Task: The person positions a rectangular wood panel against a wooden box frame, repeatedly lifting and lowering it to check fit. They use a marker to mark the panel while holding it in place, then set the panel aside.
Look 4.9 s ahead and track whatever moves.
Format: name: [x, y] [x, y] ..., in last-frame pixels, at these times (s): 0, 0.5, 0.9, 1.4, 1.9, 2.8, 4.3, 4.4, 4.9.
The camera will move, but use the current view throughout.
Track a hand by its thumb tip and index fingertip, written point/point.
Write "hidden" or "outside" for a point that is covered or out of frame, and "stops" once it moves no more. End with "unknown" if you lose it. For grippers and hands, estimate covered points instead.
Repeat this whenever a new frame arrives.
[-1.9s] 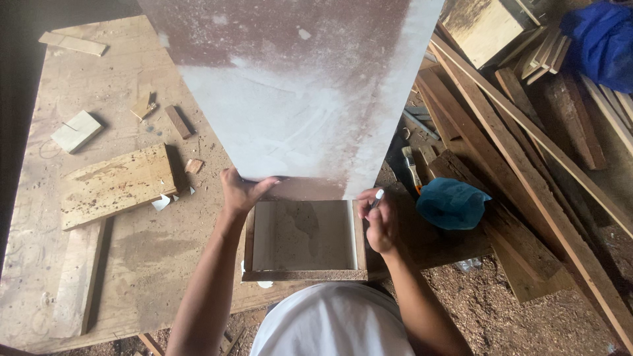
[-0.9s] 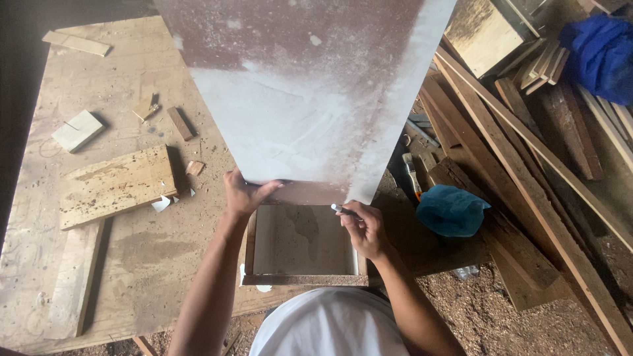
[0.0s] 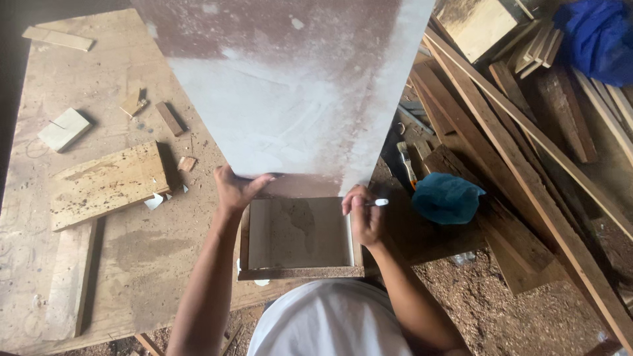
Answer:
white and brown rectangular panel: [289, 81] [297, 85] [300, 86] [303, 86] [303, 87] [304, 89] [305, 86] stops
black marker with white cap: [371, 204] [376, 211] [377, 226] [376, 223] [375, 220] [369, 220] [404, 229] [407, 222] [391, 184]
right hand: [358, 198]/[351, 208] [357, 204]/[344, 211] [359, 207]/[357, 206] [358, 206]/[359, 206] [358, 206]/[358, 206] [351, 206]/[356, 205] [382, 208]/[379, 210] [393, 207]/[382, 207] [382, 174]/[377, 176]

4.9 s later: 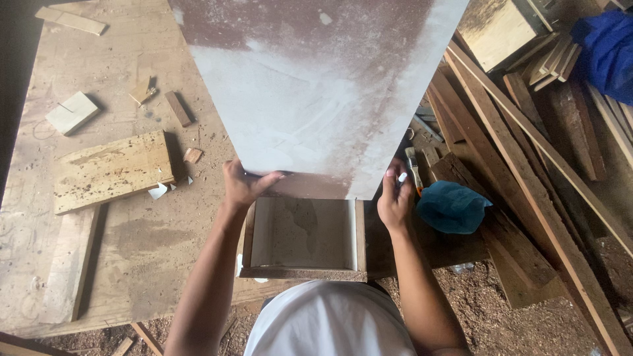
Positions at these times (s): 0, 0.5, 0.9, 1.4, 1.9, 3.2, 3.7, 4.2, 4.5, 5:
white and brown rectangular panel: [315, 77] [311, 73] [310, 70] [289, 73] [215, 98] [155, 200] [185, 201] [185, 196] [181, 193] [180, 191]
open wooden box: [304, 233] [304, 233] [304, 233] [304, 233] [304, 233] [306, 165] [308, 170] [303, 171] [300, 169] [297, 170]
black marker with white cap: [400, 183] [387, 169] [384, 146] [366, 128] [371, 176] [382, 123] [382, 133] [374, 135] [367, 132] [354, 135]
left hand: [281, 172]/[263, 147] [279, 166]/[264, 145] [284, 150]/[267, 143] [255, 148]/[261, 147] [200, 181]/[202, 177] [167, 281]/[171, 281] [182, 273]/[182, 275] [183, 265]/[184, 268] [178, 261]/[180, 263] [178, 259]/[180, 263]
right hand: [391, 172]/[385, 175] [377, 155]/[376, 173] [374, 137]/[370, 151] [353, 124]/[358, 147] [348, 184]/[366, 163] [353, 142]/[358, 115] [354, 151]/[359, 123] [347, 152]/[352, 125] [344, 151]/[348, 123] [339, 149]/[348, 138]

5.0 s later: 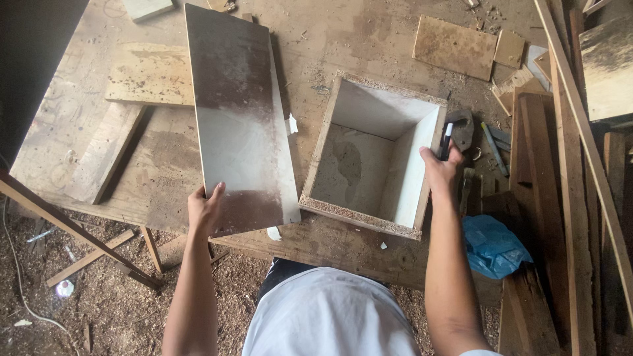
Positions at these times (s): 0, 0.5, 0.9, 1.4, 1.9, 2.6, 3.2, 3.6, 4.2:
open wooden box: [374, 154] [372, 157] [374, 154] [378, 154] [374, 152] [391, 166] [395, 168] [366, 169] [425, 166]
black marker with white cap: [446, 140] [435, 155] [433, 156] [433, 157] [424, 158] [427, 162] [444, 176] [448, 177] [458, 173]
left hand: [220, 186]/[220, 190] [228, 191]/[208, 194] [222, 191]/[209, 192] [276, 155]/[270, 139] [324, 165]/[311, 122] [325, 193]/[317, 145] [330, 200]/[316, 153] [318, 199]/[302, 159] [437, 203]/[437, 173]
right hand: [422, 149]/[437, 140] [416, 162]/[438, 141] [419, 163]/[437, 145] [418, 164]/[437, 144] [412, 167]/[429, 146] [422, 171]/[435, 147] [433, 180]/[432, 179] [437, 183]/[435, 185] [450, 171]/[444, 179]

